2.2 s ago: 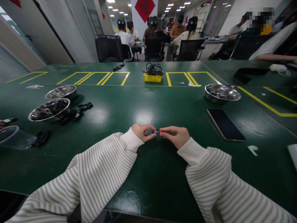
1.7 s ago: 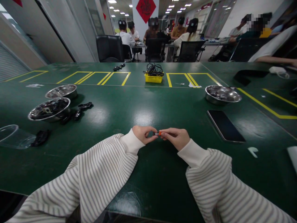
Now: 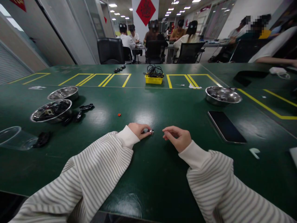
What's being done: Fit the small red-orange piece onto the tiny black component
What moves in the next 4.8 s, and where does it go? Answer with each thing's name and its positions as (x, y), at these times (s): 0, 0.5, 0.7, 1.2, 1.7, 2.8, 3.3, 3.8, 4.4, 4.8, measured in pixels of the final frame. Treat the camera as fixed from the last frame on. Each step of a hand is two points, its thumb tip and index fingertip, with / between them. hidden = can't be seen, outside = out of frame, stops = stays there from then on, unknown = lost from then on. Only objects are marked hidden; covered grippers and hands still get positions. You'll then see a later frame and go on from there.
small red-orange piece: (119, 115) (133, 122) (139, 125) (159, 135) (161, 134) (157, 133) (136, 122) (120, 113) (141, 123) (159, 131)
left hand: (149, 131)/(147, 128) (124, 113)/(117, 113) (125, 115)/(122, 115) (159, 139)/(159, 133) (155, 137)/(153, 133) (154, 135)/(152, 130) (117, 114)/(117, 112) (147, 130)/(145, 126) (124, 111)/(118, 113) (156, 133)/(155, 129)
right hand: (165, 133)/(163, 132) (165, 135)/(162, 134) (164, 136)/(161, 134) (160, 136)/(157, 135) (161, 135)/(160, 135) (164, 131)/(160, 137) (165, 131)/(160, 140) (165, 130)/(161, 139) (164, 132)/(161, 140) (162, 134)/(157, 132)

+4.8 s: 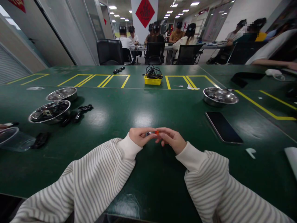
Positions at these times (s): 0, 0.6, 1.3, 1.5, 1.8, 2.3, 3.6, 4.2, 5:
small red-orange piece: (157, 132) (160, 135) (158, 135) (159, 135) (158, 136) (135, 118) hidden (157, 136) (157, 137)
tiny black component with metal face: (151, 133) (153, 134) (155, 135) (155, 136) (155, 136) (132, 118) (152, 137) stops
left hand: (154, 134)/(153, 129) (153, 137)/(150, 133) (154, 138)/(154, 133) (155, 139)/(154, 134) (155, 140)/(154, 135) (133, 120)/(132, 116) (128, 119)/(123, 117) (154, 138)/(156, 132) (153, 140)/(152, 136)
right hand: (160, 135)/(156, 132) (159, 136)/(161, 135) (159, 137)/(158, 135) (159, 138)/(159, 135) (159, 138)/(160, 137) (161, 136)/(157, 135) (166, 129)/(165, 138) (160, 136)/(157, 133) (158, 141)/(157, 136)

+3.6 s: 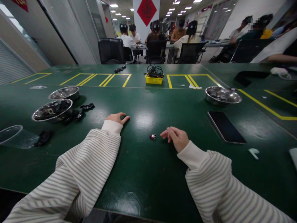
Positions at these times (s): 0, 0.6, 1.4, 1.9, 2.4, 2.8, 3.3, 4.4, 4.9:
small red-orange piece: hidden (157, 135) (158, 136) (157, 136) (158, 134) (136, 116) (122, 114) (122, 114) (136, 118)
tiny black component with metal face: (153, 137) (153, 137) (155, 137) (154, 137) (153, 134) (133, 116) (118, 114) (153, 135) (153, 135)
left hand: (129, 118)/(124, 116) (155, 137)/(157, 131) (153, 139)/(152, 135) (154, 139)/(154, 135) (153, 137)/(152, 133) (134, 118)/(132, 115) (117, 115)/(117, 112) (126, 115)/(123, 112) (138, 119)/(135, 117)
right hand: (167, 128)/(166, 138) (161, 136)/(158, 132) (159, 140)/(157, 136) (158, 140)/(158, 137) (160, 136)/(157, 134) (163, 132)/(160, 129) (164, 133)/(161, 133) (162, 135)/(159, 135) (161, 134)/(158, 135)

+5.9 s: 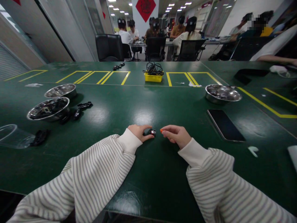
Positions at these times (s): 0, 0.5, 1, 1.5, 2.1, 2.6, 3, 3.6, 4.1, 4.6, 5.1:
small red-orange piece: (161, 131) (159, 130) (158, 132) (158, 132) (117, 112) (118, 114) (118, 114) (118, 115) (151, 129) (162, 135) (162, 130)
tiny black component with metal face: (153, 132) (154, 132) (155, 134) (154, 134) (114, 111) (150, 125) (157, 130) stops
left hand: (153, 137)/(150, 127) (154, 134)/(152, 130) (155, 136)/(154, 132) (155, 136)/(154, 132) (116, 112)/(113, 110) (149, 127)/(146, 124) (139, 121)/(134, 113) (121, 116)/(117, 113) (151, 131)/(148, 126) (158, 137)/(163, 131) (157, 134)/(155, 127)

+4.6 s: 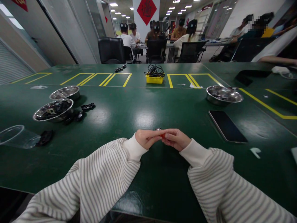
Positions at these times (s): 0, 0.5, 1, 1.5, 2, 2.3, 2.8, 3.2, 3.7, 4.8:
small red-orange piece: (163, 135) (163, 131) (166, 133) (165, 135) (162, 130) (164, 132) (126, 110) (116, 113) (117, 114) (159, 136)
tiny black component with metal face: (159, 129) (159, 130) (162, 134) (162, 135) (159, 131) (160, 133) (123, 112) (114, 113) (152, 129) (153, 128)
left hand: (160, 138)/(164, 132) (159, 134)/(156, 128) (160, 137)/(161, 132) (160, 138)/(162, 133) (158, 134)/(159, 129) (159, 136)/(160, 131) (124, 114)/(122, 112) (112, 114)/(111, 112) (151, 131)/(149, 127) (161, 140)/(160, 135)
right hand: (165, 136)/(159, 135) (162, 132)/(166, 130) (163, 137)/(170, 134) (162, 139)/(167, 135) (165, 131)/(164, 129) (164, 132)/(165, 131) (170, 124)/(166, 130) (172, 122)/(166, 130) (171, 122)/(165, 130) (160, 136)/(156, 136)

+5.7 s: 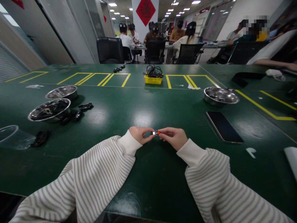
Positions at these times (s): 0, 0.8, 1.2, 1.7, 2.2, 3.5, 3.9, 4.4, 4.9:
small red-orange piece: (158, 133) (158, 133) (151, 128) (122, 115) (124, 115) (158, 135) stops
tiny black component with metal face: (154, 133) (154, 134) (148, 128) (118, 115) (150, 129) (152, 132) (152, 131) (154, 135) (154, 135)
left hand: (153, 135)/(152, 131) (154, 137)/(154, 132) (147, 129)/(146, 125) (118, 118)/(116, 113) (149, 130)/(146, 127) (155, 136)/(155, 127) (152, 134)/(151, 131) (154, 137)/(154, 133) (154, 138)/(154, 133)

